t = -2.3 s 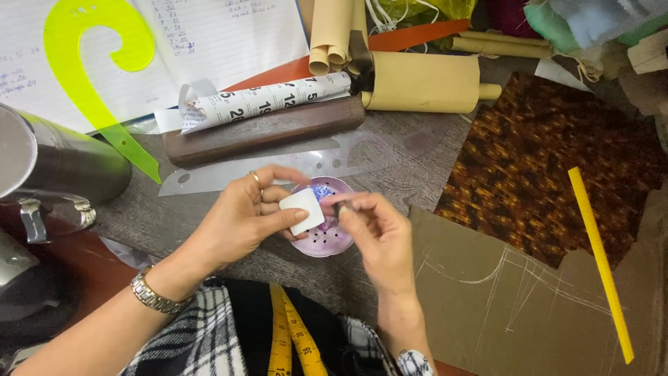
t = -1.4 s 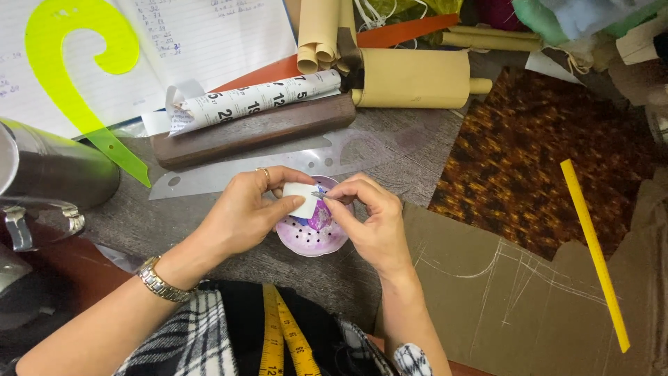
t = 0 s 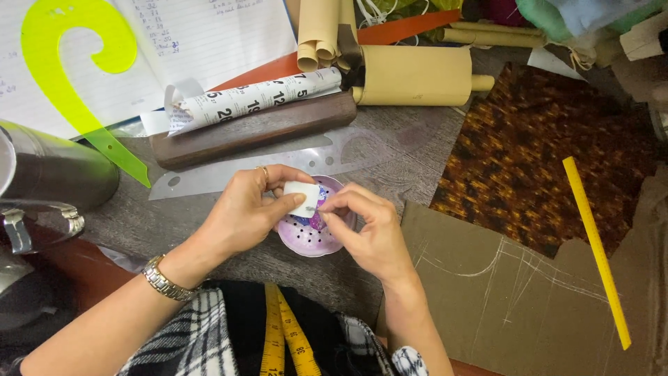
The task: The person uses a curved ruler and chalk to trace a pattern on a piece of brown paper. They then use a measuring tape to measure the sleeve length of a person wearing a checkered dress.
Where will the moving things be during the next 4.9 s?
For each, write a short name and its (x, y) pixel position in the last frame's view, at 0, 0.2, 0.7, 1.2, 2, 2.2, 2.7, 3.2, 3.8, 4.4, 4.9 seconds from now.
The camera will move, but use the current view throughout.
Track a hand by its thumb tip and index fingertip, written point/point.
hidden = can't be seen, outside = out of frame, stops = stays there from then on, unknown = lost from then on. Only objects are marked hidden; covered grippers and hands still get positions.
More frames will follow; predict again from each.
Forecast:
white square tailor's chalk: (302, 198) (301, 199) (303, 199) (302, 197) (301, 196) (301, 198) (302, 197) (301, 197) (301, 198) (302, 197) (306, 213)
small metal razor blade: (315, 209) (312, 214) (323, 192) (312, 220) (312, 220) (321, 195) (311, 211) (315, 205) (323, 190) (335, 197) (345, 203)
left hand: (301, 197)/(310, 180) (300, 198)/(309, 183) (300, 198)/(309, 182) (300, 196)/(308, 180) (301, 194)/(308, 178) (301, 196)/(308, 180) (301, 195)/(309, 178) (299, 193)/(308, 177) (300, 196)/(307, 181) (302, 199)/(313, 181) (292, 220)/(314, 198)
right hand: (321, 213)/(318, 211) (321, 217)/(316, 215) (330, 198)/(330, 197) (318, 225)/(315, 223) (318, 223)/(314, 223) (328, 203)/(327, 201) (317, 216)/(315, 215) (322, 210)/(321, 209) (329, 196)/(329, 196) (322, 230)/(319, 228) (352, 212)/(346, 199)

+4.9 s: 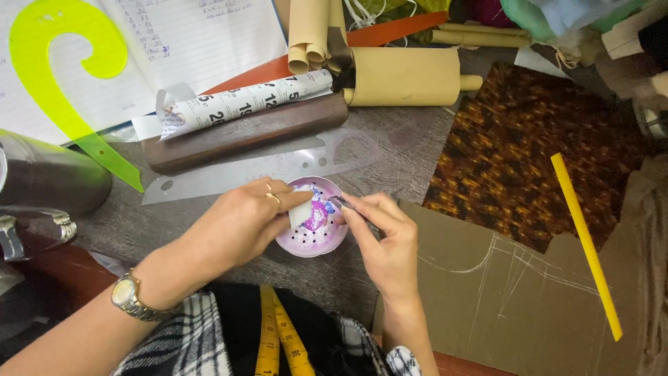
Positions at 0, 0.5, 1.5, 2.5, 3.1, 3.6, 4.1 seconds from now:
small metal razor blade: (338, 202) (323, 226) (298, 242) (297, 243) (292, 247) (321, 225) (303, 239)
left hand: (286, 219)/(307, 197) (294, 210)/(297, 204) (297, 214)/(300, 211) (296, 218)/(299, 216) stops
right hand: (345, 210)/(339, 197) (331, 228)/(323, 233) (304, 240)/(305, 253) (303, 240)/(300, 254) (300, 240)/(297, 257) (327, 227)/(318, 231) (308, 237)/(305, 251)

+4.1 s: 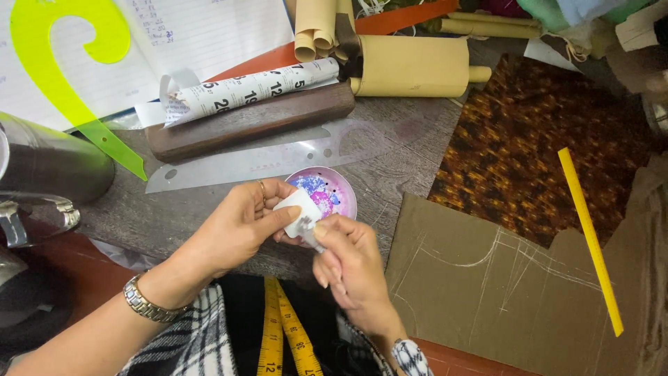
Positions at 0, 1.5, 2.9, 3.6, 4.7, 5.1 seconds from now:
white square tailor's chalk: (299, 212) (298, 209) (302, 210) (303, 213) (348, 218) (438, 316)
small metal razor blade: (310, 230) (311, 229) (305, 234) (335, 216) (325, 209) (321, 206)
left hand: (302, 210)/(305, 208) (300, 209)/(304, 206) (303, 207)/(309, 201) (306, 208)/(314, 203) (340, 207)/(352, 177) (440, 299)/(439, 282)
right hand: (315, 227)/(312, 241) (316, 225)/(315, 237) (315, 233)/(308, 238) (340, 217)/(333, 221) (379, 241)/(388, 206) (463, 321)/(465, 318)

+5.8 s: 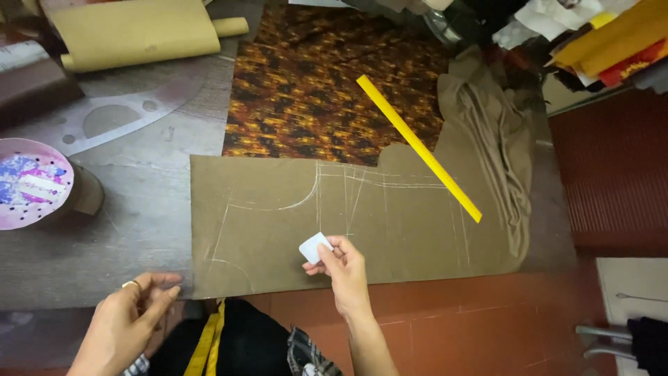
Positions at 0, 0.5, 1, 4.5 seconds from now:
white square tailor's chalk: (315, 248) (301, 302) (333, 262) hidden
yellow measuring tape: (210, 339) (210, 339) (210, 339) (183, 306)
left hand: (173, 292)/(181, 284) (151, 330)/(157, 328) (197, 327)/(198, 318) outside
right hand: (319, 246)/(315, 245) (303, 301)/(300, 296) (337, 261)/(333, 257) (311, 278)/(300, 279)

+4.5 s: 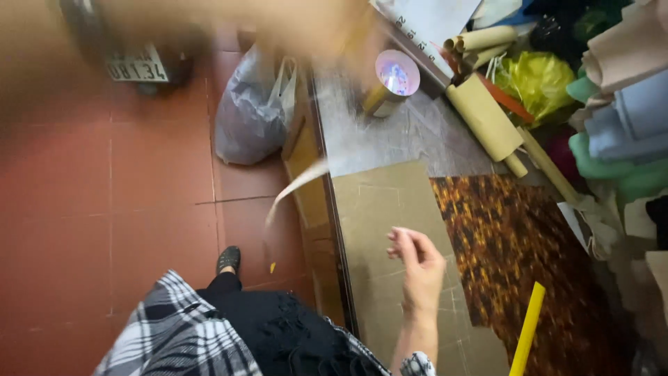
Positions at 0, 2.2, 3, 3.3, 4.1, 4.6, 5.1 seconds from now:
yellow measuring tape: (292, 188) outside outside outside outside hidden hidden
right hand: (400, 234)/(393, 229) outside outside outside outside unknown

